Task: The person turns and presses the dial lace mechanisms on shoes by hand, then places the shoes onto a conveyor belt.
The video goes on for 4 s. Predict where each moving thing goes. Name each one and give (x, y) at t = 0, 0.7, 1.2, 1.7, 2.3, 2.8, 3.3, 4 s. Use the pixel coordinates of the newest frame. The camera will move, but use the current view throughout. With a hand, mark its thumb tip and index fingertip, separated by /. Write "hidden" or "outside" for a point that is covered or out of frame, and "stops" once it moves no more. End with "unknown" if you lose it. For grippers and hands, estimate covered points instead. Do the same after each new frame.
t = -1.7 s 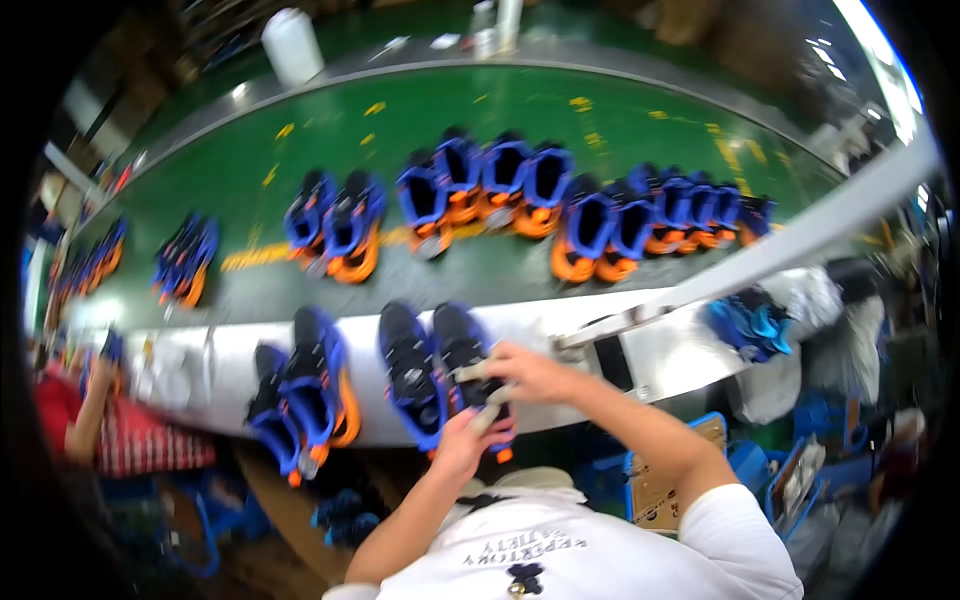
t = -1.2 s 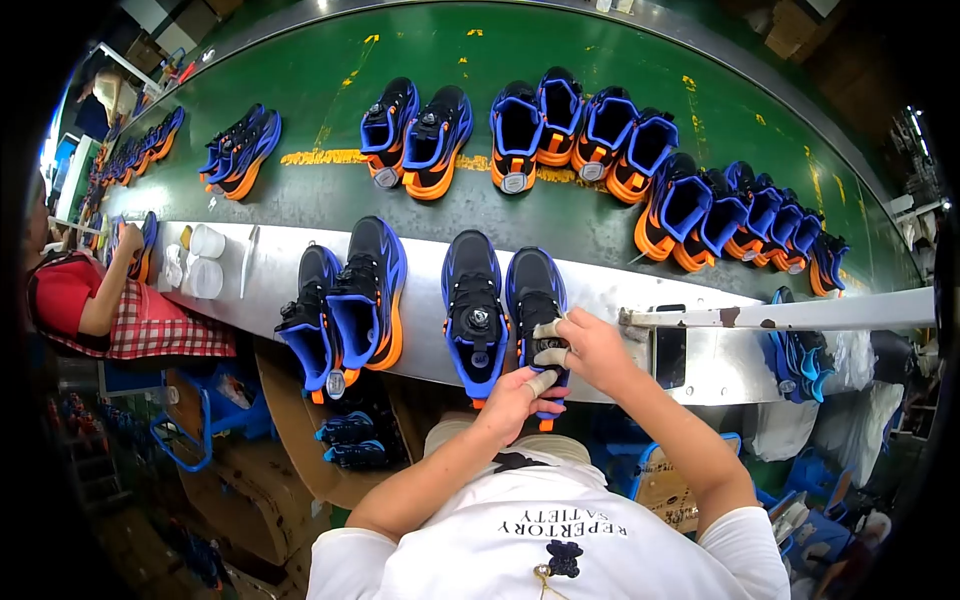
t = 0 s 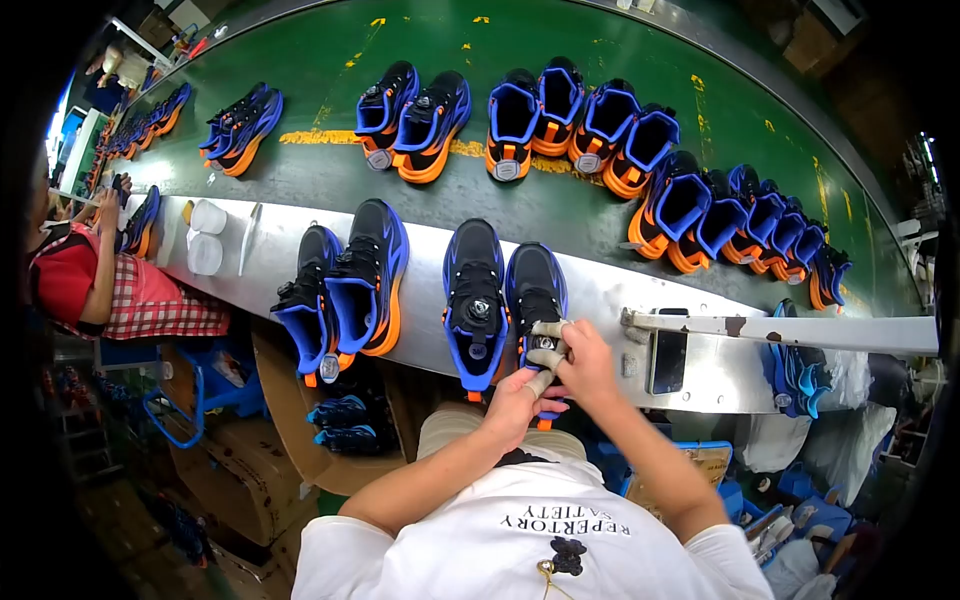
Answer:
black, blue and orange sneaker: (474, 303) (474, 303) (474, 303) (474, 303) (474, 303) (474, 303) (474, 303) (526, 319)
black, blue and orange sneaker: (537, 322) (570, 334) (620, 344) (637, 353) (590, 341) (597, 343) (602, 347) (657, 343)
left hand: (550, 374)/(561, 371) (566, 363)/(565, 331) (580, 371)/(589, 343) (581, 399)/(593, 379) (583, 394)/(590, 381) (589, 399)/(598, 382) (603, 402)/(610, 382) (563, 341)/(565, 330)
right hand: (538, 356)/(544, 327) (574, 371)/(577, 339) (572, 373)/(586, 333) (603, 385)/(608, 346) (588, 369)/(585, 339) (594, 370)/(599, 346) (596, 370)/(609, 354) (534, 258)/(540, 231)

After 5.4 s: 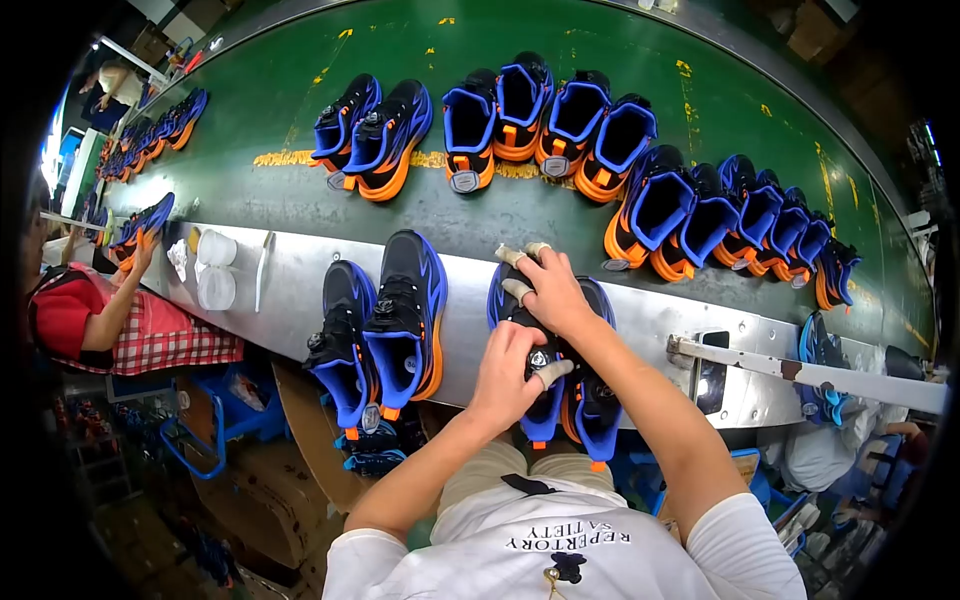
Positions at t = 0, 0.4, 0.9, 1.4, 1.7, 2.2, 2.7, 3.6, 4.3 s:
black, blue and orange sneaker: (528, 348) (533, 349) (540, 349) (545, 350) (551, 360) (558, 364) (542, 313) (580, 136) (580, 136)
black, blue and orange sneaker: (593, 375) (593, 375) (593, 375) (593, 375) (593, 375) (593, 375) (628, 349) (637, 166) (637, 166)
black, blue and orange sneaker: (470, 130) (470, 130) (470, 130) (470, 130) (470, 130) (470, 130) (470, 130) (457, 103) (574, 349)
black, blue and orange sneaker: (522, 106) (522, 106) (522, 106) (522, 106) (522, 106) (522, 106) (522, 106) (512, 94) (633, 335)
black, blue and orange sneaker: (573, 124) (573, 124) (573, 124) (573, 124) (573, 124) (573, 124) (571, 108) (690, 138) (690, 138)
black, blue and orange sneaker: (617, 147) (617, 147) (617, 147) (617, 147) (617, 147) (617, 147) (618, 135) (723, 178) (723, 178)
left hand: (552, 363)/(543, 337) (566, 368)/(545, 341) (571, 380)/(552, 353) (567, 378)/(565, 355) (548, 402)/(561, 405) (619, 456)/(610, 430) (589, 401)/(608, 381) (506, 140)/(497, 107) (620, 425)/(620, 409)
right hand: (514, 288)/(506, 256) (523, 286)/(513, 254) (529, 288)/(522, 256) (538, 289)/(530, 258) (525, 306)/(519, 284) (545, 294)/(540, 276) (540, 166)/(561, 146) (701, 223)/(702, 211) (664, 375)/(665, 346)

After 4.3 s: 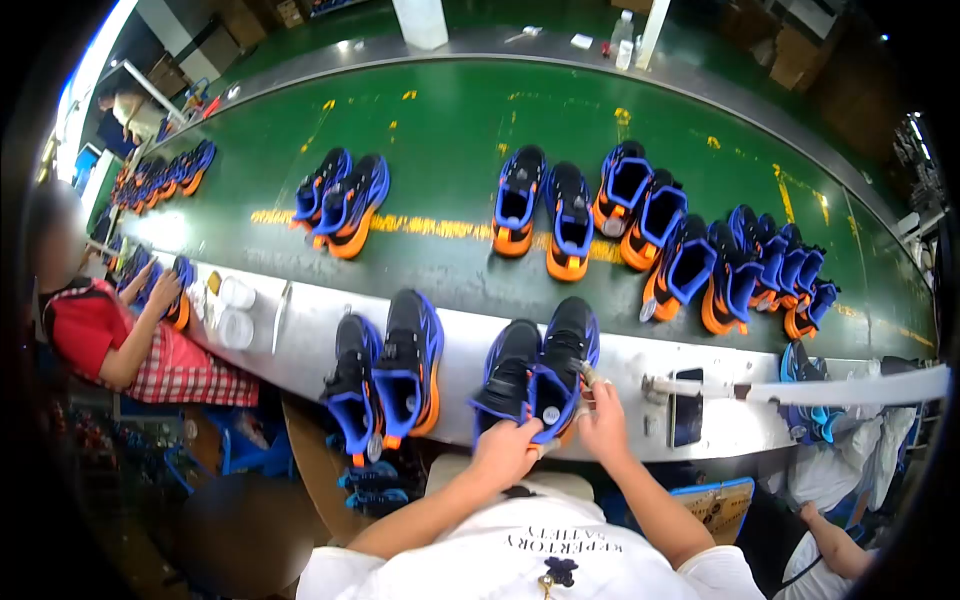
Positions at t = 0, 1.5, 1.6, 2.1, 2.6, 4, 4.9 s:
black, blue and orange sneaker: (507, 382) (525, 393) (525, 388) (531, 390) (541, 393) (557, 394) (557, 394)
black, blue and orange sneaker: (562, 371) (582, 390) (585, 391) (593, 395) (594, 397) (603, 397) (602, 394)
left hand: (540, 445)/(540, 432) (551, 454)/(545, 417) (546, 435)/(543, 413) (554, 433)/(554, 419) (567, 445)/(564, 430) (614, 434)/(620, 431) (613, 435)/(620, 427)
right hand: (586, 404)/(587, 379) (575, 441)/(566, 420) (577, 435)/(567, 412) (581, 431)/(581, 411) (591, 426)/(593, 408) (615, 417)/(613, 399) (612, 423)/(601, 404)

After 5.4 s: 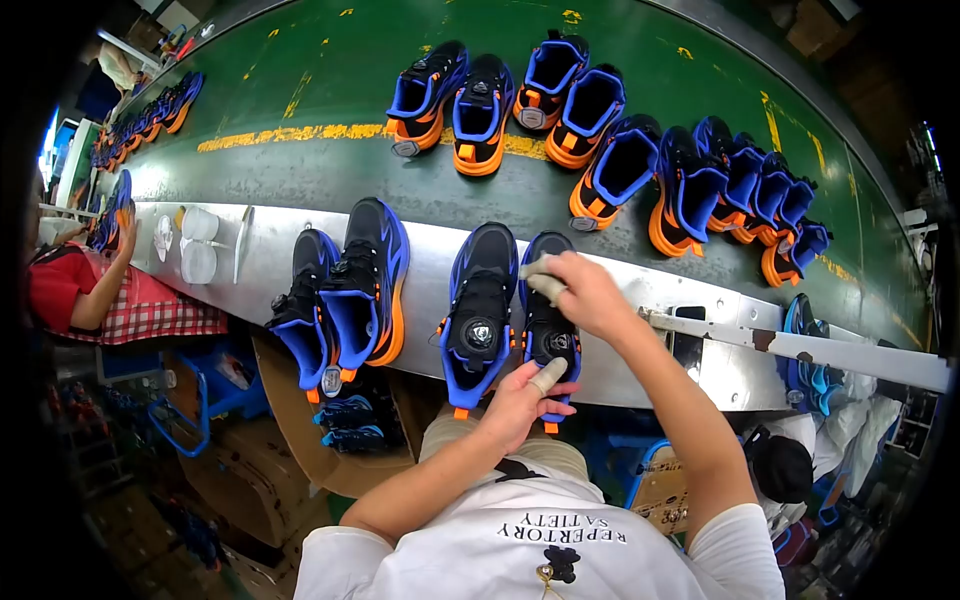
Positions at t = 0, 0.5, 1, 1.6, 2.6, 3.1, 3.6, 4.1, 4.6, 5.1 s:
black, blue and orange sneaker: (480, 312) (480, 312) (480, 312) (480, 312) (480, 312) (480, 312) (519, 319) (518, 329) (523, 332) (525, 337)
black, blue and orange sneaker: (550, 319) (567, 330) (562, 331) (562, 330) (564, 331) (570, 332) (587, 339) (609, 357) stops
left hand: (560, 365)/(566, 364) (560, 374)/(571, 375) (572, 383)/(582, 383) (582, 394)/(592, 390) (603, 384)/(620, 360) (601, 411)/(609, 396) (555, 367)/(545, 350) (540, 366)/(546, 332) (549, 364)/(547, 330) (563, 377)/(559, 341)
right hand: (535, 293)/(530, 282) (571, 361)/(552, 339) (574, 369)/(564, 335) (578, 370)/(581, 346) (604, 398)/(615, 347) (607, 383)/(607, 352) (583, 343)/(578, 317) (523, 275)/(521, 239) (533, 274)/(527, 241) (543, 276)/(538, 247)

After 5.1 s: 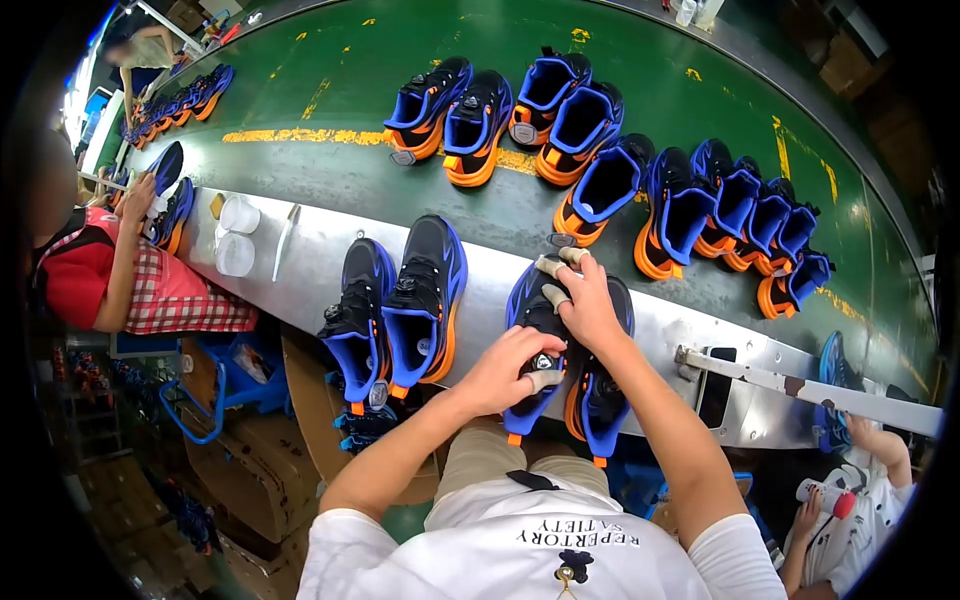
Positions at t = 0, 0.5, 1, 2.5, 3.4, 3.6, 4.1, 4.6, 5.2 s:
black, blue and orange sneaker: (533, 345) (538, 348) (545, 349) (574, 360) (590, 368) (601, 372) (600, 374) (611, 374) (609, 330)
black, blue and orange sneaker: (600, 375) (600, 375) (600, 375) (600, 375) (600, 375) (600, 375) (600, 375) (649, 382) (639, 376)
black, blue and orange sneaker: (603, 189) (603, 189) (603, 189) (603, 189) (603, 189) (603, 189) (603, 189) (603, 189) (637, 177)
black, blue and orange sneaker: (672, 213) (672, 213) (672, 213) (672, 213) (672, 213) (672, 213) (672, 213) (672, 213) (694, 201)
left hand: (559, 379)/(559, 349) (555, 384)/(560, 352) (567, 389)/(571, 363) (585, 411)/(592, 396) (606, 404)/(605, 371) (612, 410)/(614, 392) (600, 431)/(607, 418) (648, 468)/(656, 436) (656, 412)/(651, 404)
right hand: (551, 292)/(548, 267) (555, 293)/(552, 268) (564, 296)/(559, 270) (587, 404)/(580, 377) (620, 411)/(617, 378) (633, 408)/(625, 380) (629, 415)/(625, 394) (642, 375)/(639, 334) (650, 231)/(646, 218)

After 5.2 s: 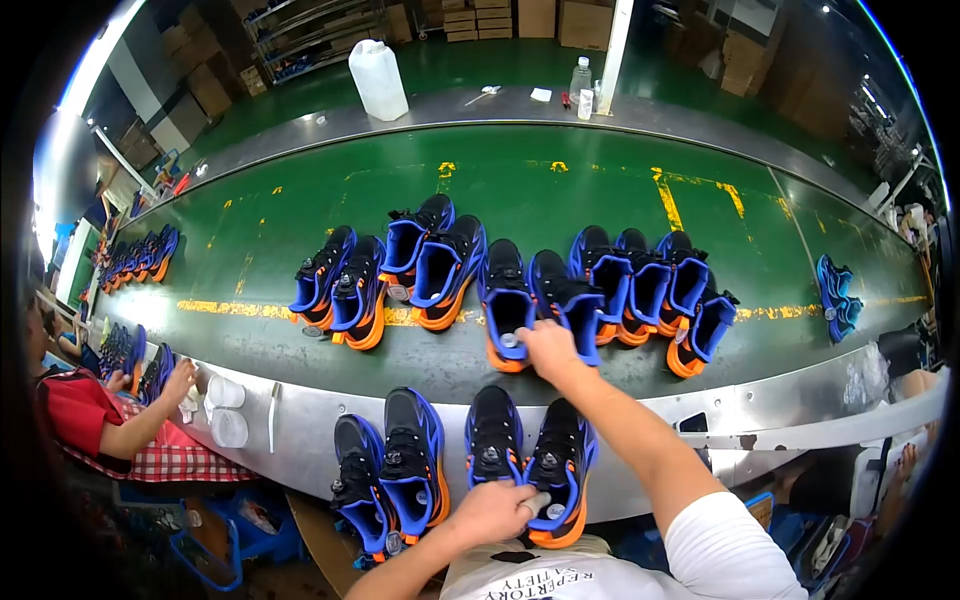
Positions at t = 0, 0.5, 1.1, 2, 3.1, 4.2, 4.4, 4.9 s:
black, blue and orange sneaker: (494, 447) (493, 279) (498, 289) stops
black, blue and orange sneaker: (559, 468) (537, 301) (544, 306) stops
black, blue and orange sneaker: (411, 244) (411, 244) (397, 246) (574, 481) (588, 476) (602, 473) (617, 476) (623, 474)
black, blue and orange sneaker: (449, 271) (449, 271) (444, 270) (628, 500) (640, 468) (658, 469) (659, 464) (665, 465)
black, blue and orange sneaker: (507, 304) (605, 267) (603, 275) stops
black, blue and orange sneaker: (564, 307) (667, 284) (656, 297) stops
left hand: (540, 505)/(543, 497) (524, 331)/(517, 335) (422, 269)/(404, 266) (597, 535)/(577, 521) (588, 513)/(607, 493) (616, 501)/(621, 493) (631, 502)/(637, 494) (634, 495)/(637, 485)
right hand: (529, 348)/(523, 338) (642, 300)/(629, 290) (603, 454)/(602, 442) (629, 511)/(624, 486) (641, 497)/(636, 476) (655, 489)/(663, 472) (658, 491)/(663, 473) (663, 488)/(664, 473)

